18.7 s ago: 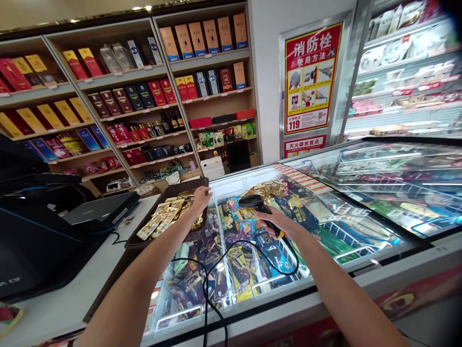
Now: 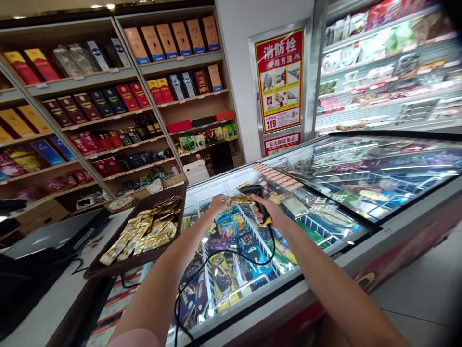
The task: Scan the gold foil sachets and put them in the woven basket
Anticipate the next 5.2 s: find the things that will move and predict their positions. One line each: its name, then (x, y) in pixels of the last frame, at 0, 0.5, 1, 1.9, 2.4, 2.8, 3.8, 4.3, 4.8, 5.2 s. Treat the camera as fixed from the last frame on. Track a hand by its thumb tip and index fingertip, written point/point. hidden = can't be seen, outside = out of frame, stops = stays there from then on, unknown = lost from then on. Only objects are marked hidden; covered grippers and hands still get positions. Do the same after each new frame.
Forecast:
black and yellow barcode scanner: (256, 194) (257, 197) (222, 209) (219, 212) (262, 189) (262, 187) (232, 202) (210, 210) (244, 198) (269, 188)
gold foil sachet: (237, 200) (237, 203) (191, 213) (140, 227) hidden hidden hidden hidden hidden hidden
gold foil sachet: hidden hidden hidden hidden hidden (245, 191) (207, 206) (190, 210) hidden hidden
left hand: (229, 201)/(229, 200) (232, 207)/(227, 201) (198, 205)/(196, 209) (151, 217)/(150, 218) (210, 198)/(209, 195) (249, 191)/(244, 188) (202, 203)/(199, 203) (184, 208)/(182, 208) (165, 192)/(155, 191) (229, 192)/(227, 189)
right hand: (251, 195)/(256, 206) (250, 197)/(258, 208) (219, 217)/(229, 223) (215, 220)/(228, 226) (255, 189)/(261, 198) (256, 186)/(260, 196) (227, 205)/(234, 215) (206, 213)/(214, 224) (240, 200)/(247, 209) (260, 186)/(265, 194)

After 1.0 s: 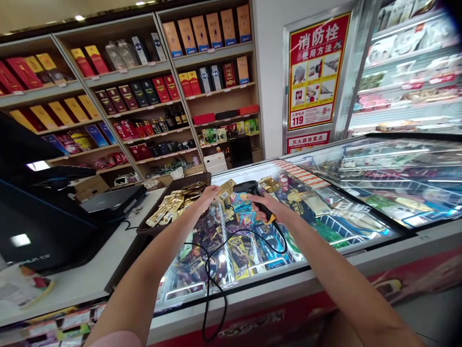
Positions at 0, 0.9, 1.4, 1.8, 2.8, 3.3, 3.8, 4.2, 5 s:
black and yellow barcode scanner: (250, 191) (248, 193) (288, 179) (288, 177) (259, 187) (239, 191) (269, 185) (295, 179) (282, 185)
gold foil sachet: (225, 190) (181, 197) hidden hidden hidden hidden hidden hidden hidden
gold foil sachet: hidden hidden hidden (267, 181) (231, 190) (217, 191) hidden hidden hidden
gold foil sachet: hidden hidden hidden hidden hidden hidden hidden (272, 179) (248, 187)
left hand: (224, 188)/(222, 192) (184, 193)/(182, 195) (234, 184)/(233, 181) (271, 182)/(266, 178) (227, 187)/(224, 187) (211, 189)/(210, 189) (196, 174)/(187, 172) (252, 180)/(250, 178) (246, 187)/(241, 188)
right hand: (248, 196)/(256, 204) (244, 199)/(254, 207) (281, 178)/(285, 187) (282, 176)/(285, 185) (254, 188)/(259, 198) (236, 192)/(241, 203) (265, 186)/(271, 196) (286, 176)/(290, 184) (274, 185)/(280, 193)

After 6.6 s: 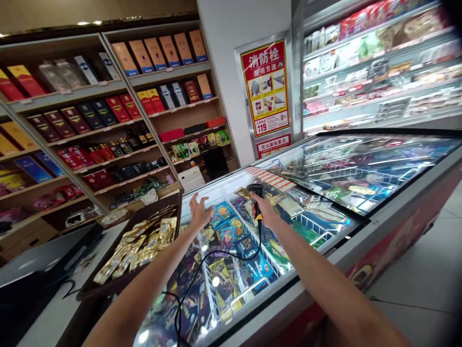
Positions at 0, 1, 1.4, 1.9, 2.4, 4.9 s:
black and yellow barcode scanner: (256, 193) (253, 196) (236, 207) (227, 218) (228, 218) (221, 240)
gold foil sachet: (244, 194) (234, 210) (209, 217) (204, 218) (205, 218) hidden
left hand: (212, 206)/(209, 200) (226, 203)/(224, 203) (204, 215)/(204, 218) (199, 217)/(200, 220) (200, 218)/(201, 219) unknown
right hand: (249, 193)/(256, 201) (245, 198)/(251, 205) (235, 213)/(241, 221) (228, 231)/(239, 235) (229, 230)/(239, 232) (226, 253)/(226, 236)

